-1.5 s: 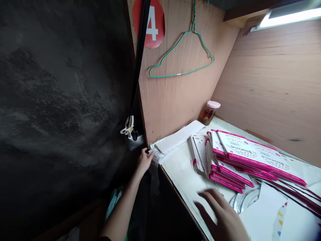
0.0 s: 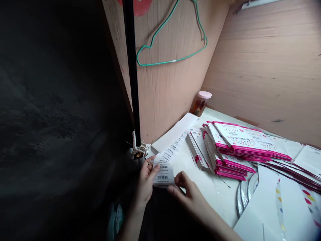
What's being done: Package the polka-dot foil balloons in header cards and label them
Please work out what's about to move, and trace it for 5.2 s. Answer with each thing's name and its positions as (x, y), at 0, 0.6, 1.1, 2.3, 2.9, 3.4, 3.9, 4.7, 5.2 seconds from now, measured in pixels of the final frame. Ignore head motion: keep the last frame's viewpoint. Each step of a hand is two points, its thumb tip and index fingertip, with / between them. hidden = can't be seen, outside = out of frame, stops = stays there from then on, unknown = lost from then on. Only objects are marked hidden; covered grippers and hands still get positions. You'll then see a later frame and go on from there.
long barcode label strip: (171, 151) (169, 169) (195, 146) (189, 200) (190, 210) (198, 198) (191, 195) (192, 225) (192, 220)
left hand: (159, 163)/(155, 156) (166, 152)/(164, 142) (177, 98)/(179, 93) outside/(183, 240) outside/(200, 219) outside outside/(201, 227) outside (203, 237)/outside
right hand: (170, 184)/(175, 185) (179, 232)/(183, 229) (214, 156)/(214, 157) outside outside outside outside/(228, 240) outside outside

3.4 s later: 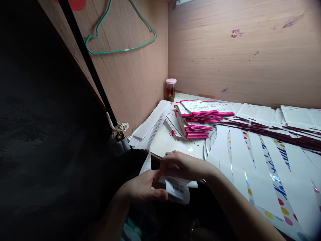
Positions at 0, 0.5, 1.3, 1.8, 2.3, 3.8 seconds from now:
long barcode label strip: (152, 139) (153, 144) (152, 156) (152, 154) (154, 150) (155, 150)
barcode sticker: hidden hidden hidden hidden (136, 202) (137, 216)
left hand: (165, 198)/(175, 184) (165, 177)/(169, 168) (166, 176)/(174, 177) (167, 170)/(174, 176) (167, 161)/(171, 165) (175, 175)/(171, 170)
right hand: (167, 173)/(164, 177) (180, 172)/(183, 166) (185, 188)/(178, 183) (193, 203)/(184, 201) (160, 191)/(165, 174) (179, 184)/(183, 171)

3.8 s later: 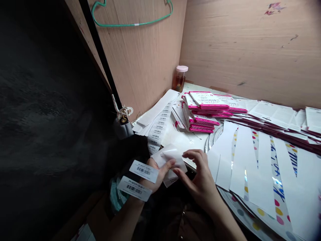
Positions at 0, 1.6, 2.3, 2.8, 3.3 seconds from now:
barcode sticker: (134, 189) (129, 183) (125, 198) (127, 194) (133, 182)
barcode sticker: (144, 171) (136, 165) (136, 177) (137, 173) (141, 162)
barcode sticker: hidden (145, 153) (145, 161) (145, 159) (147, 150)
left hand: (173, 161)/(170, 157) (167, 139)/(168, 139) (171, 147)/(169, 144) (170, 147)/(169, 144) (169, 137)/(167, 137)
right hand: (176, 169)/(181, 158) (182, 163)/(183, 161) (181, 163)/(177, 158) (183, 171)/(178, 172) (140, 196)/(142, 195)

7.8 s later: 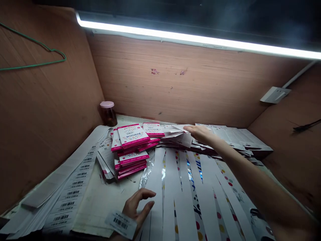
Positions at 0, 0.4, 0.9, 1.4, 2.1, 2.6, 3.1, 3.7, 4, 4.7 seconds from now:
stack of pink-edged birthday header cards: hidden (212, 174) (204, 211) (212, 205) (195, 183) (201, 188) stops
barcode sticker: hidden outside outside outside (126, 229) (135, 216) (137, 218) (141, 218) (142, 218) (141, 220)
barcode sticker: hidden (132, 222) (145, 234) (152, 240) (142, 226) (151, 217) (153, 218) (157, 220) stops
barcode sticker: (121, 224) (146, 202) (157, 214) (159, 212) (167, 198) (177, 197) (178, 197) (183, 197) (183, 196) (181, 197)
barcode sticker: hidden hidden outside hidden hidden (121, 224) (123, 234) (126, 232) (127, 232) (126, 235)
left hand: (153, 199)/(154, 194) (175, 190)/(156, 161) (183, 203)/(177, 190) (188, 197)/(181, 187) (194, 211)/(191, 179) (195, 212)/(197, 189) (197, 212)/(197, 189) (197, 209)/(202, 186) (197, 209)/(200, 181) (197, 208)/(199, 184)

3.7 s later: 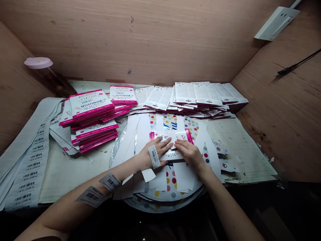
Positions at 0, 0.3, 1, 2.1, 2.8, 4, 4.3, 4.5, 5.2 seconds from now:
right hand: (178, 148)/(172, 147) (177, 145)/(173, 147) (175, 142)/(178, 143) (186, 184)/(183, 185) (189, 176)/(185, 178) (187, 179)/(186, 185) (179, 175)/(188, 170) (181, 175)/(184, 175) (184, 163)/(183, 158)

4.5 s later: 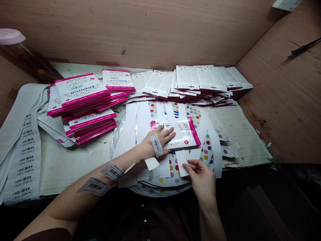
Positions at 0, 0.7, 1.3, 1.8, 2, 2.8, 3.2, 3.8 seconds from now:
barcode sticker: (113, 171) (114, 172) (115, 174) (115, 169) (117, 170) stops
barcode sticker: (129, 167) (131, 168) (132, 166) (132, 161) (134, 163) stops
barcode sticker: (157, 145) (157, 145) (157, 145) (156, 143) (156, 144) (167, 151) (188, 141) (176, 128)
barcode sticker: (95, 187) (97, 187) (98, 188) (99, 183) (101, 185) (105, 182) stops
left hand: (170, 151)/(175, 134) (170, 151)/(174, 135) (169, 152)/(173, 129) (169, 152)/(175, 126) (169, 152)/(174, 130) (171, 150)/(174, 136) stops
right hand: (184, 162)/(187, 162) (189, 151)/(186, 146) (176, 131)/(177, 133) (176, 131)/(177, 132) (176, 131)/(178, 132) (175, 150)/(174, 152) (185, 132)/(185, 132) (173, 128)/(174, 122)

